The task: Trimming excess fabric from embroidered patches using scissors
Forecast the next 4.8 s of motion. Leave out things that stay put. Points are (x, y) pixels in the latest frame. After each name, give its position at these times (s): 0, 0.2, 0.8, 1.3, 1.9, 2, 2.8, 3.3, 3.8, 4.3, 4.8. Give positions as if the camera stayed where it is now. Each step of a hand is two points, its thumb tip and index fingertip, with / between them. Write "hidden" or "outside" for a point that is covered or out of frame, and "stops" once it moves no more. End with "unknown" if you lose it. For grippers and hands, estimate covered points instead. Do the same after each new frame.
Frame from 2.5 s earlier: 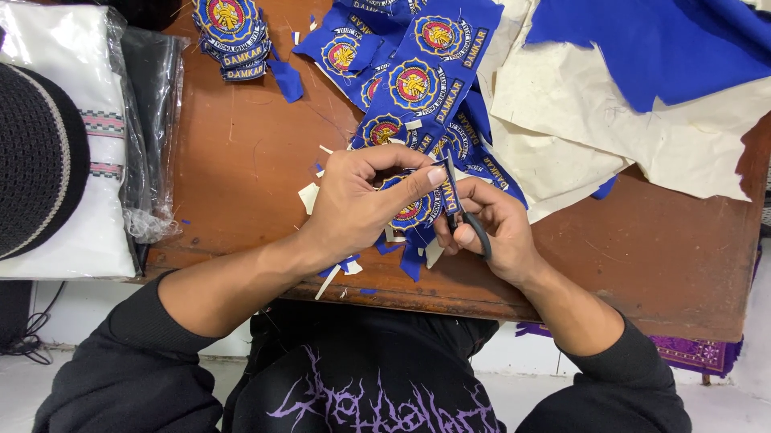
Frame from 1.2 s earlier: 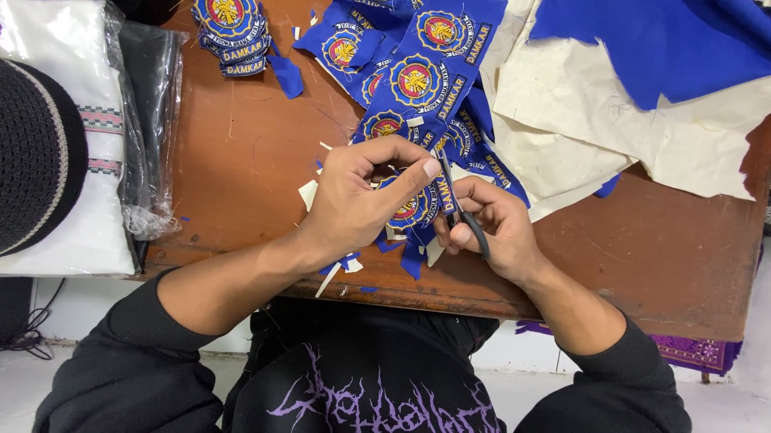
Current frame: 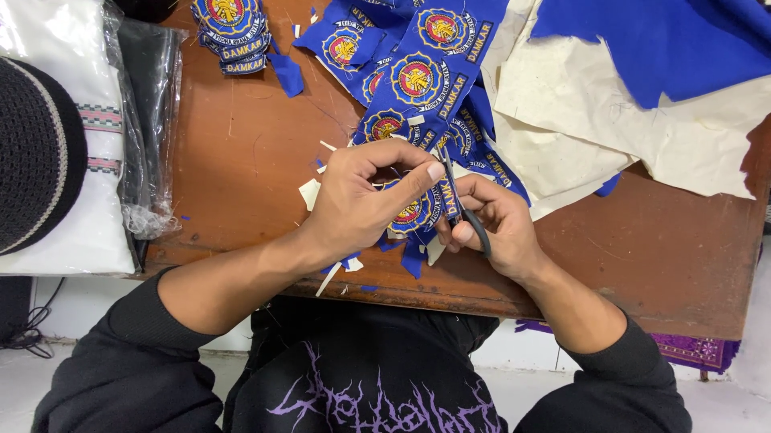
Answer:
black-handled scissors: (459, 202) (457, 202) (521, 140) (512, 125) (485, 145) (499, 142) (495, 146) (501, 138) (519, 133) (518, 131) (512, 131)
single embroidered DAMKAR patch: (413, 204) (412, 205) (410, 153) (405, 157) (445, 217) (448, 208) (443, 186) (460, 172) (462, 162) (468, 160) (469, 155)
left hand: (436, 164)/(442, 172) (436, 164)/(443, 171) (419, 163)/(427, 117) (411, 141)/(435, 115) (445, 227)/(454, 164) (449, 219)/(454, 163) (445, 157)/(447, 158) (447, 152)/(449, 144) (457, 178)/(452, 190) (436, 155)/(447, 172) (455, 181)/(448, 186)
right hand: (450, 230)/(437, 201) (447, 230)/(442, 199) (495, 167)/(499, 132) (497, 157)/(510, 160) (450, 197)/(453, 180) (459, 190)/(463, 183) (463, 184)/(463, 186) (451, 188)/(464, 186) (481, 170)/(477, 180) (473, 172)/(481, 180) (494, 163)/(484, 192)

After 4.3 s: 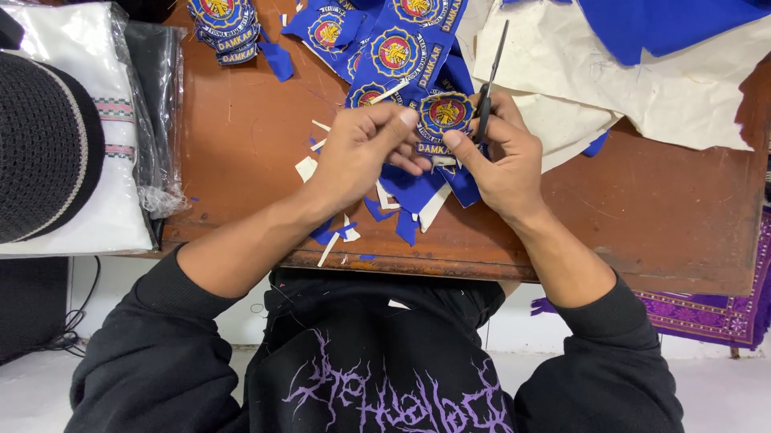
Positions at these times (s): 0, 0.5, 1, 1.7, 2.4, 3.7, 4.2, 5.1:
black-handled scissors: (488, 88) (483, 89) (479, 89) (486, 87) (471, 96) (460, 126) (442, 150) (426, 152)
single embroidered DAMKAR patch: (443, 120) (444, 116) (438, 99) (431, 90) (403, 147) (388, 142) (388, 148) (390, 149)
left hand: (412, 116)/(425, 133) (433, 140)/(428, 147) (412, 113)/(428, 136) (419, 122)/(416, 131) (424, 130)/(435, 126) (411, 115)/(414, 117) stops
right hand: (450, 131)/(460, 140) (468, 121)/(464, 152) (455, 130)/(447, 132) (447, 129)/(450, 119) (440, 141)/(440, 141) (433, 172)/(458, 105) (427, 180)/(429, 120) (415, 187)/(417, 138)

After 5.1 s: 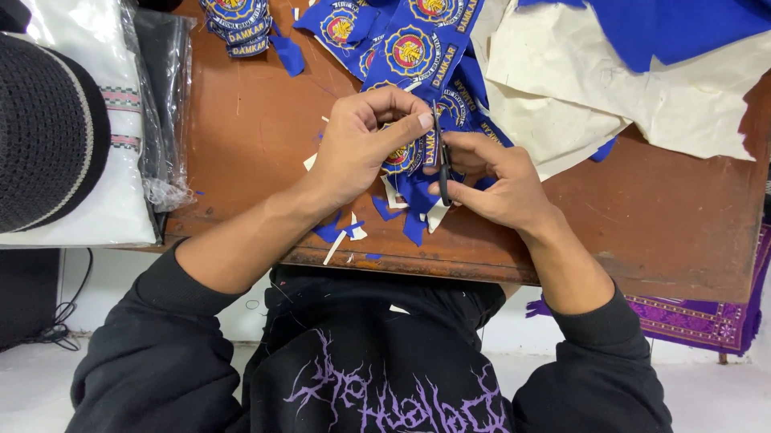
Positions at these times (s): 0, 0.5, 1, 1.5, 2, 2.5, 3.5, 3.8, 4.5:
black-handled scissors: (441, 153) (441, 153) (499, 102) (499, 86) (521, 78) (505, 83) (503, 87) (523, 83) (529, 88)
single embroidered DAMKAR patch: (407, 149) (408, 151) (406, 132) (421, 157) (455, 106) (453, 143) (450, 156) (451, 135) (268, 30)
left hand: (429, 118)/(433, 114) (432, 119)/(433, 114) (422, 105)/(428, 105) (438, 147)/(440, 86) (435, 128)/(422, 81) (449, 133)/(444, 137) (459, 162)/(448, 162) (443, 137)/(443, 145) (229, 38)/(217, 35)
right hand: (429, 188)/(432, 139) (429, 184)/(432, 142) (487, 120)/(521, 115) (459, 155)/(455, 146) (471, 137)/(476, 135) (461, 141)/(465, 146) (475, 131)/(466, 151) (476, 121)/(472, 135) (506, 112)/(541, 93)

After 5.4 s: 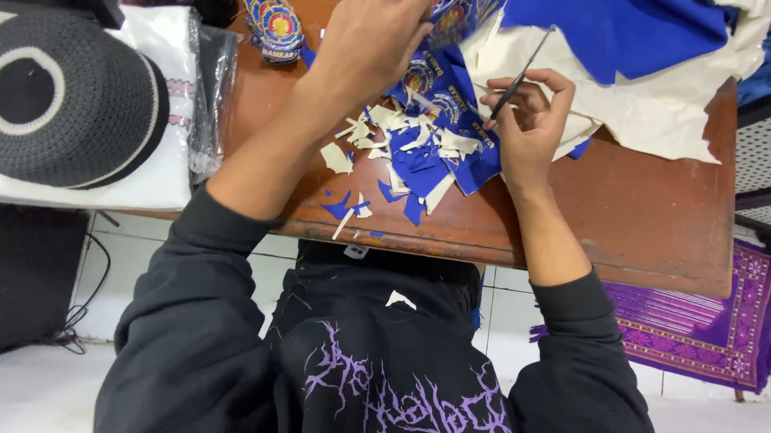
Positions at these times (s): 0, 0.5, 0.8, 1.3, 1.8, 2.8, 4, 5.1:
black-handled scissors: (520, 77) (541, 54) (533, 8) (500, 32) (453, 50) (439, 71) (424, 68) (469, 84)
blue fabric strip of three patches: (452, 19) (471, 46) (466, 7) (447, 26) (442, 15) (443, 11) (428, 5) (425, 7)
left hand: (424, 22)/(420, 8) (441, 35)/(426, 32) (435, 41)/(423, 16) (411, 30)/(412, 12) (399, 23)/(401, 0) (402, 22)/(404, 1) (400, 22)/(388, 8) (390, 18)/(383, 6)
right hand: (501, 97)/(528, 81) (499, 65)/(538, 50) (496, 15)/(533, 10) (470, 47)/(506, 17) (456, 73)/(462, 78) (431, 93)/(464, 83) (420, 103)/(435, 73) (467, 111)/(474, 83)

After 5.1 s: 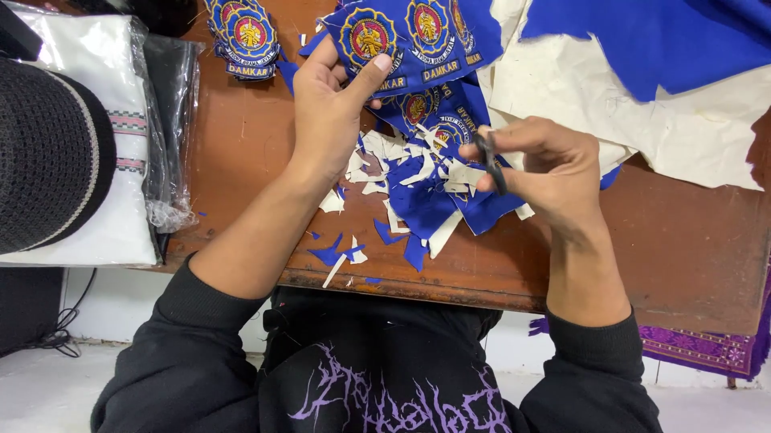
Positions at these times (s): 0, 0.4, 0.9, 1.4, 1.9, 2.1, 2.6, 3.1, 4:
black-handled scissors: (485, 147) (506, 119) (450, 134) (441, 138) (444, 142) stops
blue fabric strip of three patches: (428, 34) (435, 37) (418, 33) (418, 37) (429, 46) (438, 54) stops
left hand: (383, 58)/(375, 36) (389, 63)/(380, 38) (384, 60)/(367, 35) (400, 81)/(394, 74) (401, 87)/(396, 90) (413, 97)/(403, 97) (405, 79)/(413, 61) (414, 94)/(422, 68) (402, 89)/(417, 65)
right hand: (482, 177)/(492, 148) (474, 152)/(500, 97) (455, 183)/(445, 132) (444, 181)/(435, 136) (447, 189)/(437, 141) (450, 187)/(440, 141) (444, 173)/(437, 140) (451, 171)/(443, 143) (447, 176)/(444, 142)

